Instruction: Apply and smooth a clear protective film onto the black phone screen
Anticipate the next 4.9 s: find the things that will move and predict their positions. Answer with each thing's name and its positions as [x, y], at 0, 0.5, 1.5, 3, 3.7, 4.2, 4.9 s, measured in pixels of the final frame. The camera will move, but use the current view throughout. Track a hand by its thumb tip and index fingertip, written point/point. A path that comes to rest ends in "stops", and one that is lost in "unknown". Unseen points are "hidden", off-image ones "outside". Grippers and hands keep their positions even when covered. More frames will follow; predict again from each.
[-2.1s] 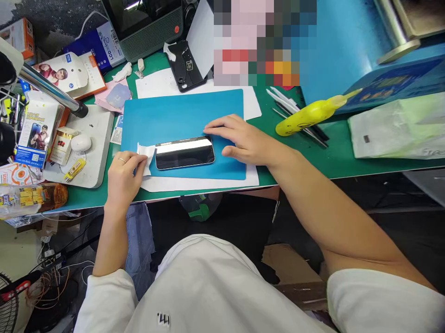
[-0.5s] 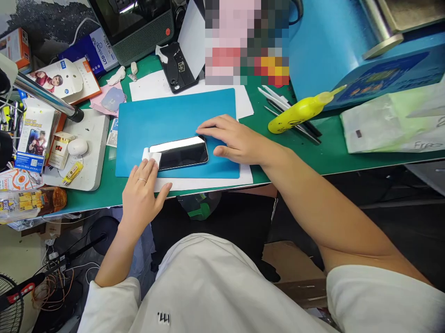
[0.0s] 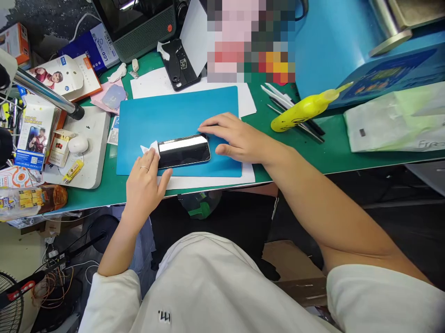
white cleaning wipe: [151, 150] [151, 157] [169, 150] [167, 149] [171, 151] [175, 145] [199, 143]
left hand: [169, 171]/[164, 152] [171, 180]/[165, 161] [176, 163]/[173, 146] [169, 164]/[169, 145] [171, 167]/[172, 147] [177, 162]/[175, 141] [200, 162]/[202, 141]

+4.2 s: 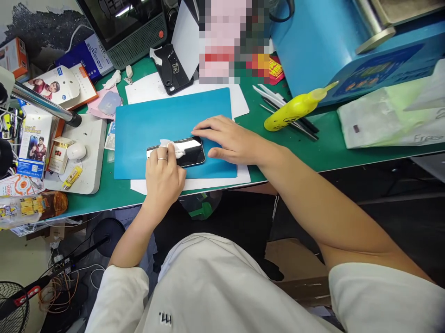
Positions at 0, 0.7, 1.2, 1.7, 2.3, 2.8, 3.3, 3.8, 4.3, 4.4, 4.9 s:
white cleaning wipe: [171, 148] [194, 146] [200, 158] [186, 165] [157, 167] [152, 148] [152, 165] [151, 163] [148, 156] [147, 154] [159, 151]
left hand: [174, 165]/[171, 145] [197, 164]/[197, 143] [198, 177]/[203, 155] [184, 183]/[194, 161] [162, 194]/[163, 166] [156, 171]/[157, 147] [153, 190]/[155, 165] [155, 184]/[160, 160] [158, 177]/[160, 152] [159, 174]/[160, 149] [172, 178]/[175, 151]
right hand: [209, 159]/[186, 138] [211, 155]/[185, 138] [212, 155]/[185, 137] [211, 155]/[186, 137] [199, 169]/[186, 137] stops

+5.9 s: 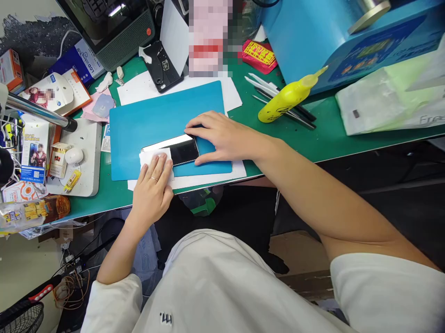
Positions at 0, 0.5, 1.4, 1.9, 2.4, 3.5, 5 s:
white cleaning wipe: [155, 157] [178, 148] [177, 143] [177, 144] [171, 139] [176, 133] [180, 144]
left hand: [163, 184]/[172, 159] [184, 177]/[198, 154] [187, 169]/[197, 144] [191, 170]/[195, 144] [188, 165]/[191, 136] [191, 161]/[193, 133] [204, 169]/[191, 145]
right hand: [193, 166]/[179, 135] [193, 168]/[180, 136] [193, 167]/[179, 136] [192, 166]/[180, 135] [192, 160]/[179, 128] [193, 161]/[180, 112] [193, 161]/[178, 123]

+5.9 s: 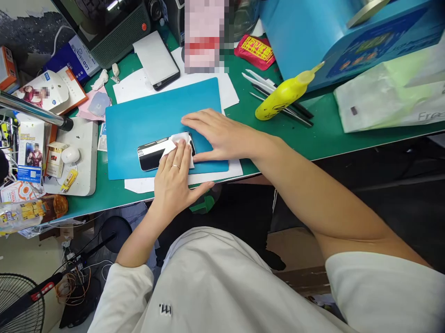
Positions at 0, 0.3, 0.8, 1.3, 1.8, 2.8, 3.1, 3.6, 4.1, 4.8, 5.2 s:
white cleaning wipe: [179, 144] [177, 149] [171, 134] [171, 152] [166, 137] [156, 147] [154, 156] [143, 156] [140, 157] [137, 165] [151, 158]
left hand: [213, 181]/[189, 144] [216, 187]/[189, 147] [213, 172]/[182, 133] [209, 190]/[181, 150] [205, 171]/[177, 136] [188, 173]/[167, 145] [182, 181]/[164, 153] [168, 177]/[154, 153] [166, 176]/[149, 153] [170, 187]/[150, 161] [183, 184]/[162, 156]

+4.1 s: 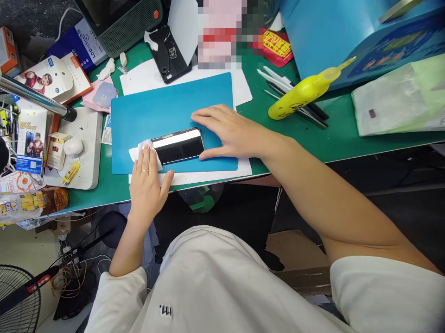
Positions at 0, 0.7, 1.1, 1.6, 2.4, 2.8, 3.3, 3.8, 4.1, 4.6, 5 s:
white cleaning wipe: [145, 152] [141, 159] [156, 153] [181, 141] [162, 154] [144, 152] [128, 152] hidden hidden hidden [138, 152]
left hand: [171, 172]/[155, 148] [175, 183]/[155, 156] [189, 181]/[168, 151] [219, 172]/[196, 141] [185, 183]/[177, 154] [159, 173]/[154, 149] [123, 154]/[131, 148] [159, 171]/[147, 134] stops
right hand: [197, 160]/[184, 121] [197, 160]/[184, 122] [198, 164]/[183, 127] [200, 162]/[184, 128] [206, 151]/[184, 129] [199, 163]/[184, 127] [190, 163]/[179, 132] [150, 144]/[150, 149] [148, 144]/[149, 149] [145, 143]/[148, 149] [144, 143]/[148, 149]

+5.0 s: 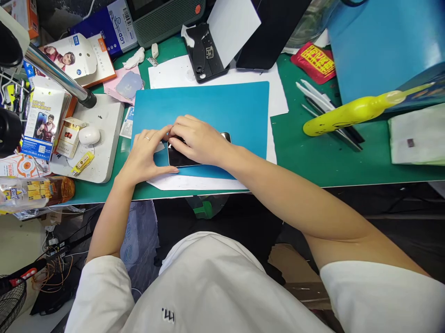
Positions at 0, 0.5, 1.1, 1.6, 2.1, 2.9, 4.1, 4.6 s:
clear screen protector film: [183, 157] [183, 157] [183, 157] [183, 157] [183, 157] [183, 156] [185, 153] [203, 146]
left hand: [182, 172]/[173, 128] [181, 170]/[174, 128] [181, 171]/[175, 128] [180, 173]/[173, 126] [180, 174]/[169, 120] [181, 173]/[172, 121] [182, 171]/[173, 119] [180, 171]/[175, 128]
right hand: [169, 139]/[169, 145] [170, 138]/[168, 143] [171, 137]/[170, 143] [171, 133]/[173, 141] [175, 137]/[169, 145] [181, 135]/[171, 144] [178, 128]/[162, 126] [228, 108]/[217, 108]

